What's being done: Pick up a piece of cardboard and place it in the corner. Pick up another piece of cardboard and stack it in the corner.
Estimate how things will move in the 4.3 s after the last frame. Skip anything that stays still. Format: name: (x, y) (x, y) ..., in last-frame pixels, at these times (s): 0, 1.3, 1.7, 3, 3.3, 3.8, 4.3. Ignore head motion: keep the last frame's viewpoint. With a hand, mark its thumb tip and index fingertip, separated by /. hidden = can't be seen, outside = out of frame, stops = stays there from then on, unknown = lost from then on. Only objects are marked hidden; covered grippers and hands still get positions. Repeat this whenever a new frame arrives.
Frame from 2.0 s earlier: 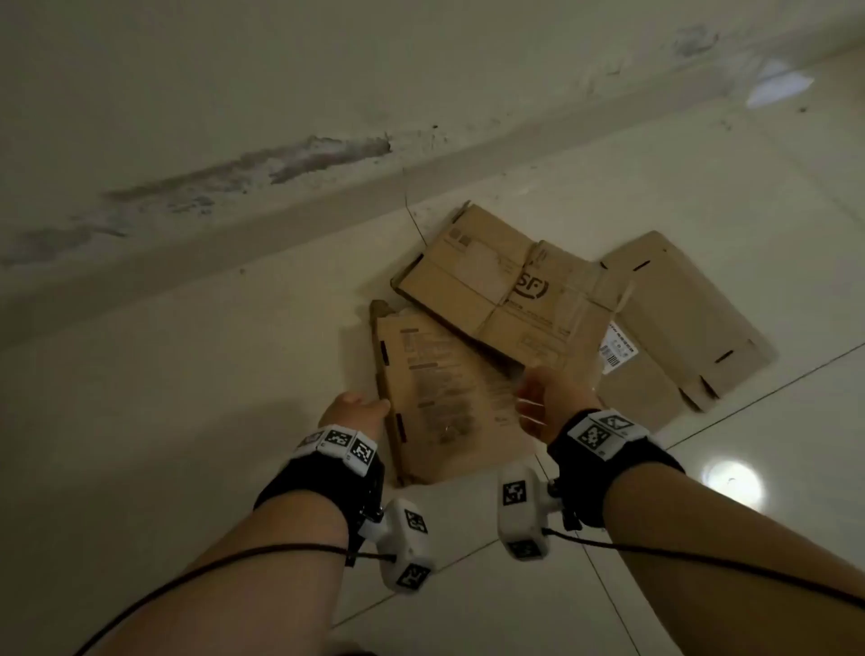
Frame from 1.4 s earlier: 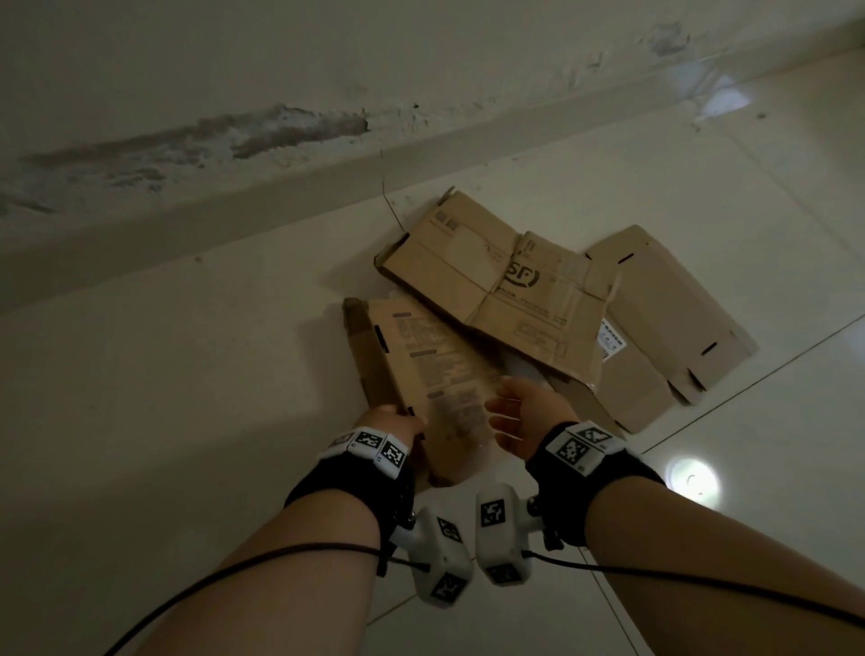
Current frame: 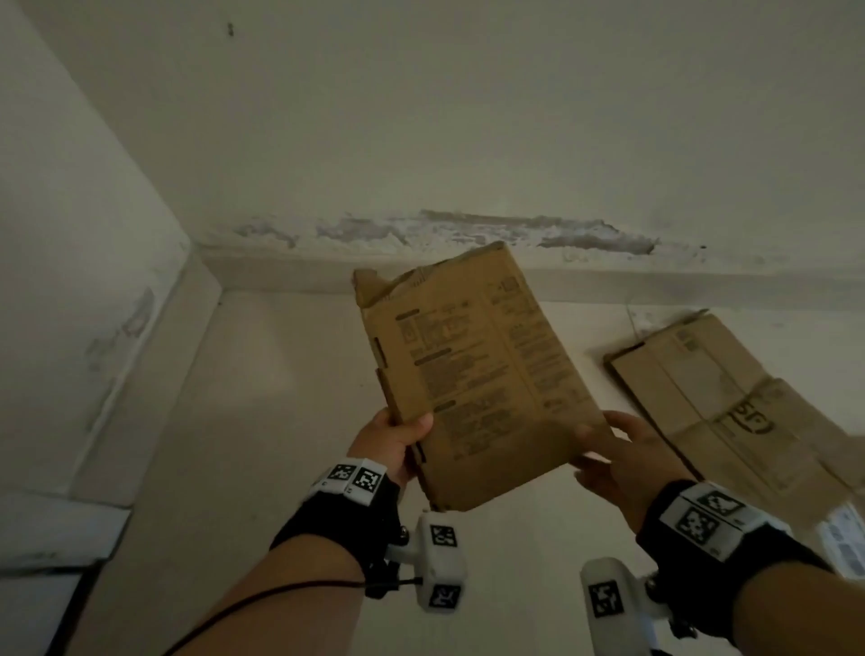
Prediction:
flattened cardboard box with printed text: (476, 375) (308, 339) stops
flattened cardboard box with SF logo: (737, 413) (737, 413) (737, 413) hidden (723, 408) (783, 335) (683, 33)
left hand: (432, 421)/(425, 407) (316, 349)/(310, 371) (384, 362)/(376, 365) (634, 408)/(621, 402) (629, 407)/(616, 403) (688, 334)/(628, 316) unknown
right hand: (573, 431)/(587, 417) (470, 370)/(475, 367) (487, 370)/(487, 371) unknown

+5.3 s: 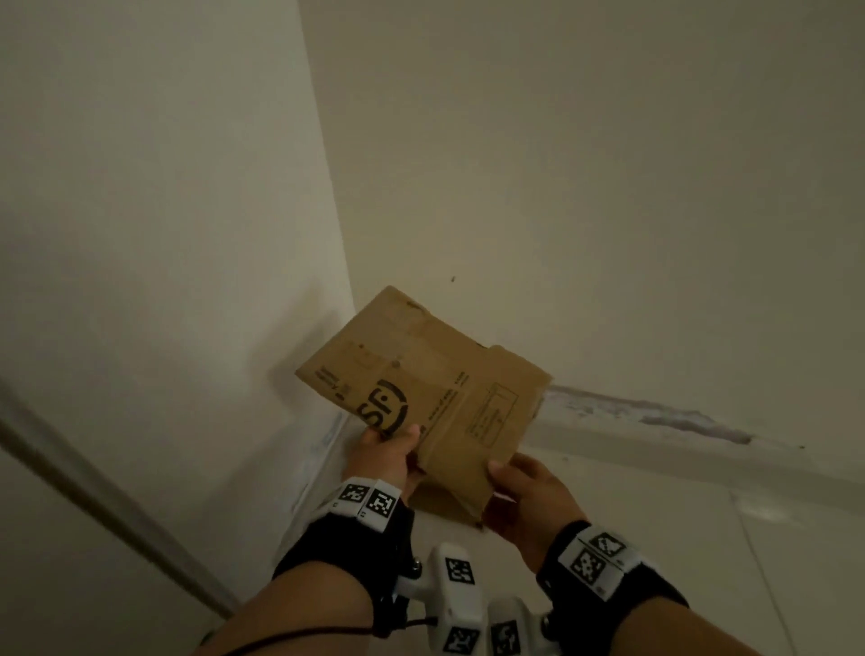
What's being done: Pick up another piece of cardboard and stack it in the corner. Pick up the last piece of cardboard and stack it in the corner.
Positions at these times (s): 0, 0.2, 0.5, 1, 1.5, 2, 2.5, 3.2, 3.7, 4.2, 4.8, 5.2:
flattened cardboard box with SF logo: (426, 392) (428, 416) (435, 438) (434, 453) (422, 449) stops
slotted cardboard box with white label: outside outside outside outside outside outside outside outside outside outside (822, 488) (644, 419)
left hand: (417, 429)/(409, 413) (427, 452)/(427, 447) (414, 480)/(406, 476) (428, 490)/(408, 488) (435, 479)/(422, 478) (594, 453)/(572, 442) outside/(835, 552) outside outside/(861, 619) outside/(851, 597) (788, 478)/(755, 487) (623, 412)/(607, 428)
right hand: (487, 463)/(490, 455) (481, 482)/(485, 463) (475, 474)/(482, 466) (475, 486)/(493, 489) (479, 469)/(508, 464) (647, 452)/(667, 457) outside outside outside outside (861, 567)/(853, 521) (759, 489)/(769, 497)

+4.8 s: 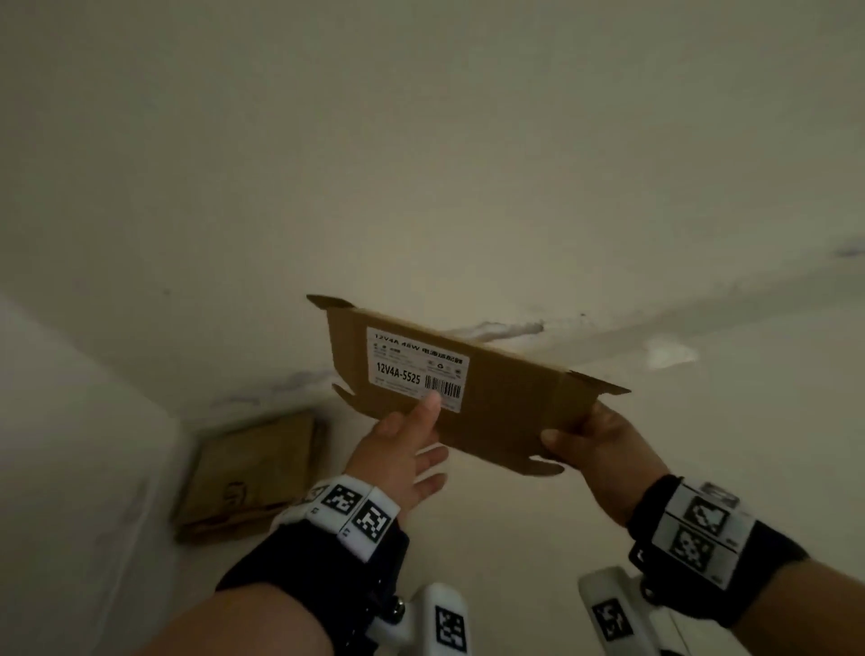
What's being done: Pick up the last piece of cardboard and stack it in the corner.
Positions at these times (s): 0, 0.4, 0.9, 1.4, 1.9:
slotted cardboard box with white label: (459, 390) (87, 446) outside outside (44, 543)
left hand: (438, 390)/(435, 405) (13, 467)/(17, 491) outside outside (109, 559)/(95, 578)
right hand: (540, 436)/(530, 395) (259, 468)/(183, 503) outside (30, 646)/outside (183, 553)/(190, 531)

